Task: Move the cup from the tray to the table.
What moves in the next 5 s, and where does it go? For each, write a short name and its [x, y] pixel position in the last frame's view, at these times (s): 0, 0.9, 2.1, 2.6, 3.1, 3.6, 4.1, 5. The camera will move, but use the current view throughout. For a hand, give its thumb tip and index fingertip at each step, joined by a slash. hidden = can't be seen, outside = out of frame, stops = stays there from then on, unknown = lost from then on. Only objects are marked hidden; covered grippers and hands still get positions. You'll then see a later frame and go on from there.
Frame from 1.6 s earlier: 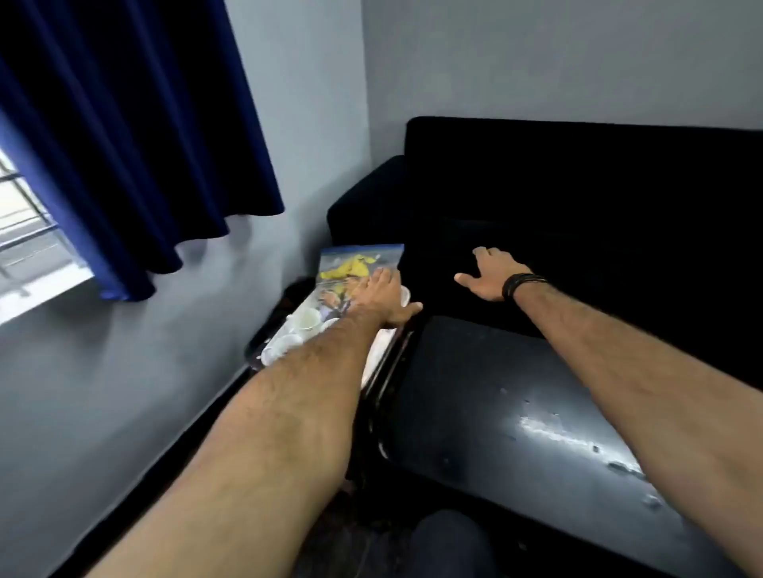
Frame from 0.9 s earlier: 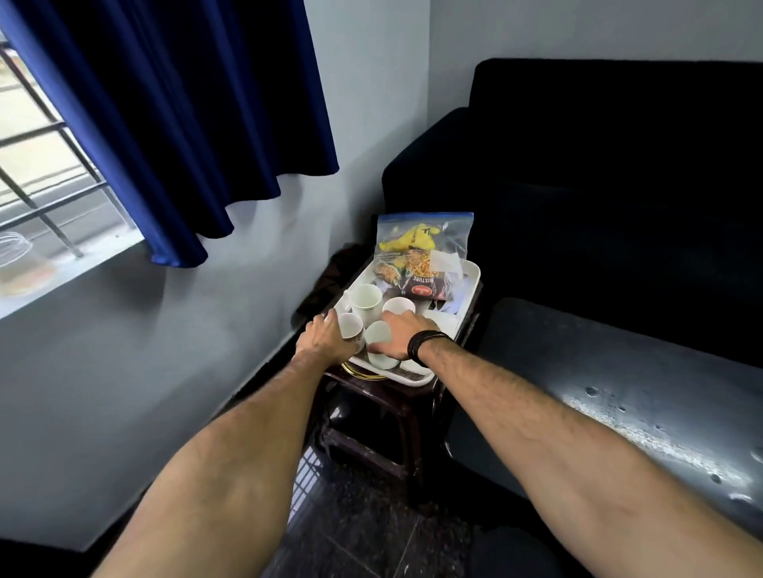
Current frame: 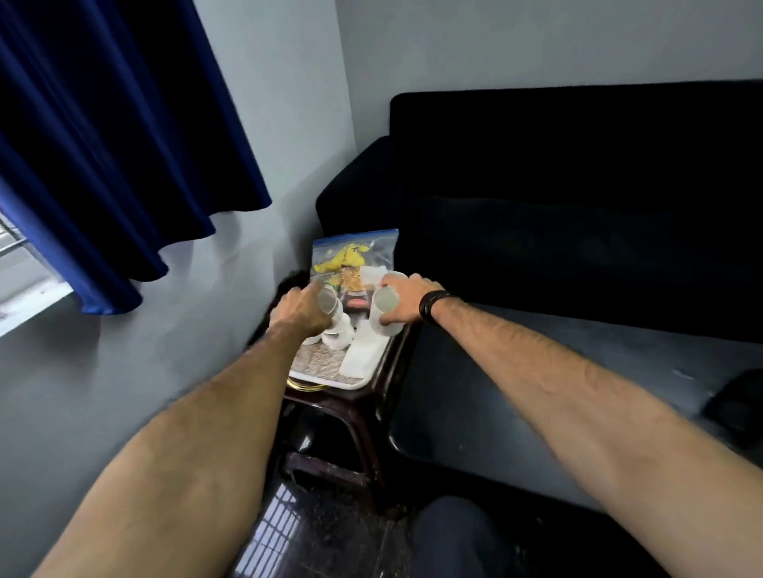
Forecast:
small patterned white cup: [328, 304] [541, 397] [542, 381] stops
plain white mug: [385, 309] [584, 401] [595, 392] stops
plain white mug: [310, 338] [310, 338] [310, 338] [310, 338] [310, 338] [309, 314] [315, 297] [440, 380]
small patterned white cup: [339, 333] [339, 333] [339, 333] [339, 333] [339, 333] [329, 325] [372, 295] [478, 385]
left hand: [336, 323]/[324, 292] [544, 416]/[542, 378] [556, 394]/[530, 373] [489, 357]/[457, 322] [321, 345]/[301, 328] [318, 330]/[298, 299] [327, 310]/[305, 286] [450, 394]/[439, 359]
right hand: [376, 321]/[382, 286] [593, 416]/[568, 376] [579, 396]/[599, 381] [529, 335]/[553, 312] [361, 334]/[375, 310] [323, 339]/[335, 312] [366, 308]/[376, 279] [464, 401]/[481, 369]

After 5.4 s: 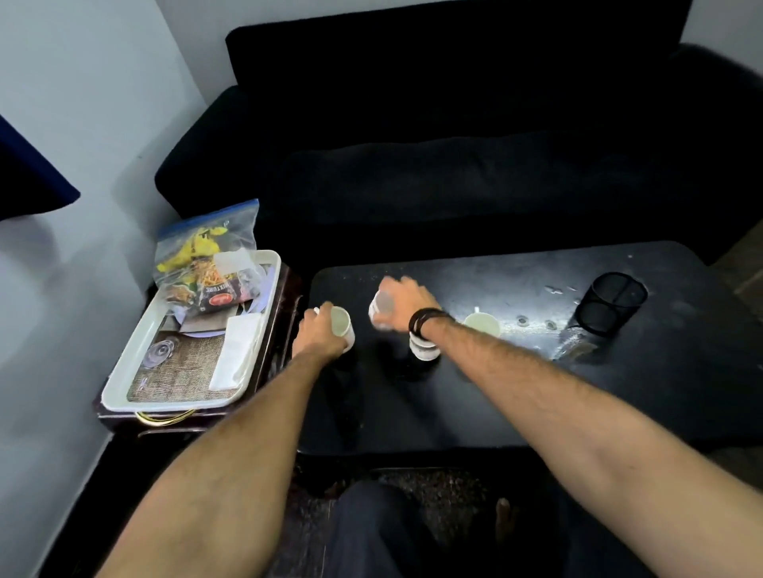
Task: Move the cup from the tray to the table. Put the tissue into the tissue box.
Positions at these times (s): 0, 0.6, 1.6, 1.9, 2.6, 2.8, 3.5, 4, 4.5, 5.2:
plain white mug: [340, 327] [429, 284] [430, 294] [423, 295] stops
small patterned white cup: [380, 309] [472, 285] stops
folded white tissue: [236, 350] [236, 350] [236, 350] [236, 350] [236, 350] [236, 350] [230, 353] [322, 266] [548, 311] [566, 361]
folded white tissue: [236, 350] [236, 350] [236, 350] [236, 350] [236, 350] [236, 350] [220, 356] [306, 271] [572, 324] [650, 355]
left hand: [345, 343]/[331, 308] [435, 297]/[427, 267] [437, 302]/[429, 273] [435, 290]/[408, 257] [208, 355]/[192, 344] [195, 383]/[178, 373] [195, 384]/[178, 372] [263, 343]/[239, 327] [502, 380]/[496, 365] [536, 371]/[515, 343]
right hand: [378, 318]/[386, 295] [462, 290]/[487, 261] [456, 299]/[476, 267] [451, 285]/[471, 256] [274, 322]/[287, 298] [235, 340]/[247, 311] [243, 348]/[247, 315] [336, 262]/[348, 241] [567, 310]/[576, 291] [596, 351]/[597, 352]

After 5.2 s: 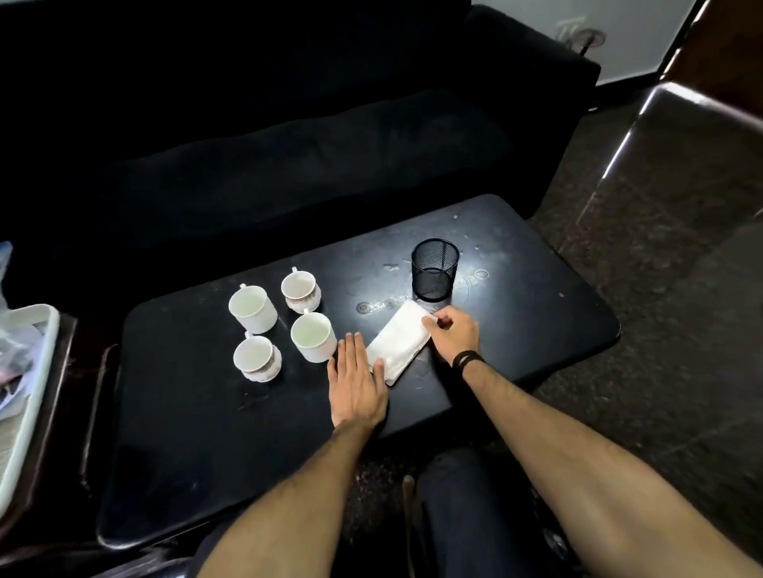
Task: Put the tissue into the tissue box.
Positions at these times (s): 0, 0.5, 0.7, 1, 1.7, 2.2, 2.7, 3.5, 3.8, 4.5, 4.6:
folded white tissue: [399, 341] [411, 327] [425, 327] [444, 245] [434, 247] [437, 240] stops
folded white tissue: [399, 341] [389, 343] [389, 343] [389, 343] [389, 343] [389, 343] [397, 337] [433, 230] [432, 235] [426, 246] [426, 246]
right hand: [427, 321]/[430, 321] [422, 318]/[437, 296] [439, 322]/[440, 319] [466, 239]/[466, 235] [446, 246]/[443, 228] [418, 265]/[421, 252] [401, 327]/[414, 320] [447, 218]/[449, 211] [447, 225]/[448, 220] [429, 249]/[442, 209] [424, 240]/[428, 197]

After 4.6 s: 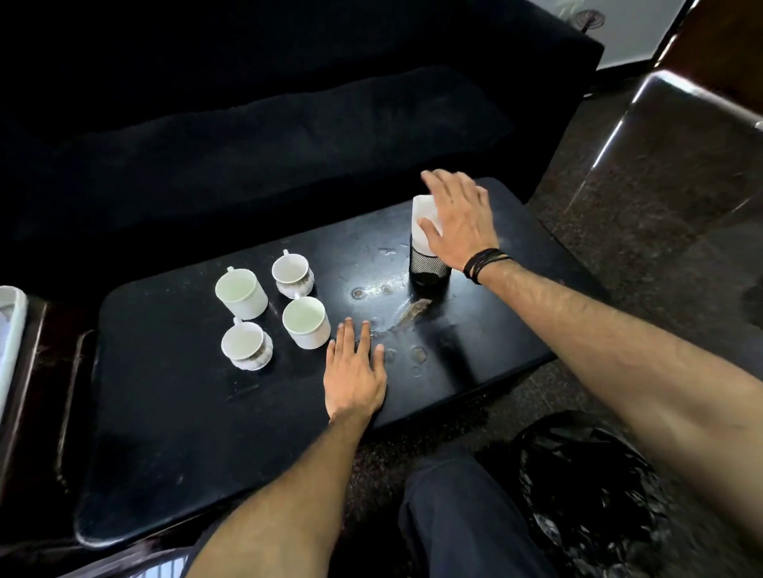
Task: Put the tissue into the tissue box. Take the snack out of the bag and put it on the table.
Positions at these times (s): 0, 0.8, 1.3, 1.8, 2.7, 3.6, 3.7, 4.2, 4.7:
clear zip bag with blue seal: hidden outside outside outside outside [94, 302] [103, 337] [117, 365] [141, 363]
yellow snack packet: hidden hidden outside outside outside outside [22, 355] [20, 365] [24, 348]
left hand: [377, 347]/[361, 323] [383, 356]/[370, 328] [221, 329]/[191, 286] outside outside outside outside outside [92, 380]/[93, 393]
right hand: [425, 222]/[431, 176] [415, 227]/[431, 183] [256, 271]/[263, 207] outside outside [47, 371]/[70, 374] [84, 405]/[82, 401] [73, 421]/[73, 414] [43, 349]/[75, 361]

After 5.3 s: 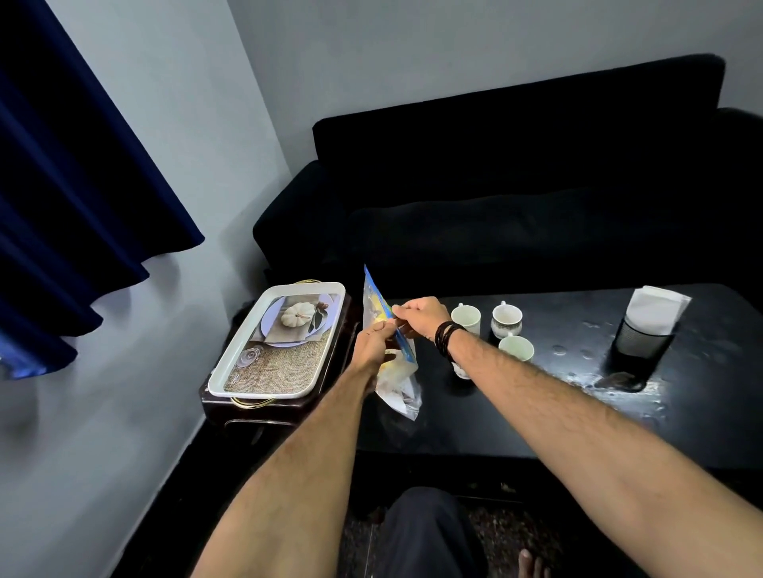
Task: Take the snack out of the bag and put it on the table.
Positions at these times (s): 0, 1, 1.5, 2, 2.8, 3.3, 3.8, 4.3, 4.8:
clear zip bag with blue seal: [392, 352] [385, 353] [384, 352] [380, 352] [381, 356] [378, 356] [366, 353] [358, 356] [371, 369]
yellow snack packet: [380, 315] [384, 326] [387, 332] [382, 334] [376, 335] [375, 317] [436, 299] [422, 329] [422, 329]
green and yellow snack packet: hidden hidden hidden hidden [361, 377] [367, 376] [362, 365] [361, 346] [362, 361]
left hand: [392, 324]/[405, 331] [380, 325]/[380, 339] [340, 332]/[340, 348] [318, 312]/[312, 325] [358, 319]/[349, 343] [342, 323]/[344, 339] [315, 315]/[314, 334] [311, 323]/[310, 342] [335, 342]/[329, 360]
right hand: [392, 310]/[395, 321] [390, 324]/[396, 336] [419, 323]/[431, 329] [426, 302]/[428, 290] [384, 344]/[397, 333] [379, 317]/[386, 306] [444, 289]/[451, 288] [413, 294]/[429, 280] [381, 374]/[381, 361]

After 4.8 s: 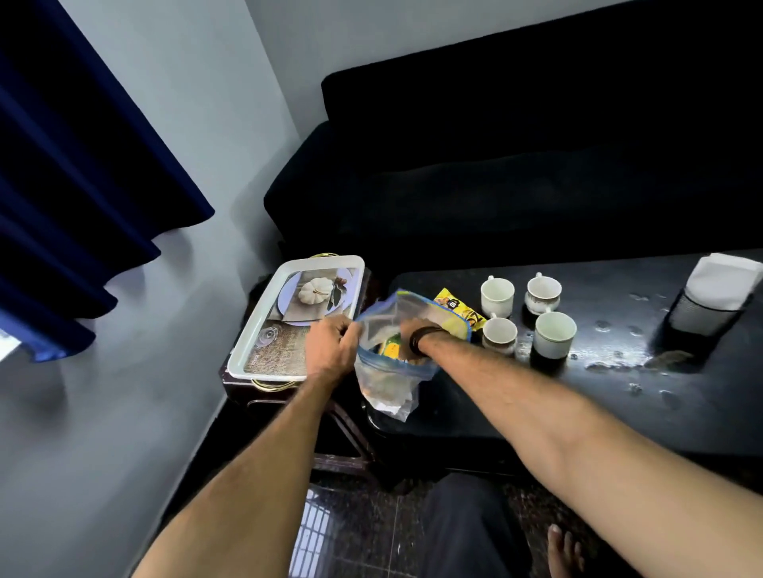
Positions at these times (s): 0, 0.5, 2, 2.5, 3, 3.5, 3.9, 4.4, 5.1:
clear zip bag with blue seal: [399, 353] [382, 312] [371, 340] [377, 348] [357, 329] [354, 338] [366, 339] [402, 283] [499, 221]
green and yellow snack packet: [391, 347] [379, 306] [434, 344] stops
orange and dark snack packet: hidden hidden [374, 368] [365, 376] [368, 238] [411, 336] [420, 356] [429, 366] [429, 366]
left hand: [359, 324]/[353, 344] [344, 307]/[342, 332] [334, 298]/[330, 312] [330, 315]/[326, 329] [303, 297]/[304, 321] [301, 303]/[296, 316] [325, 302]/[323, 312] [402, 233]/[432, 246] [506, 208]/[481, 195]
right hand: [407, 355]/[407, 340] [384, 301]/[387, 295] [362, 305]/[371, 306] [363, 343]/[361, 344] [394, 231]/[400, 223] [417, 335]/[418, 331] [436, 343]/[434, 341] [405, 272]/[390, 258] [510, 238]/[511, 243]

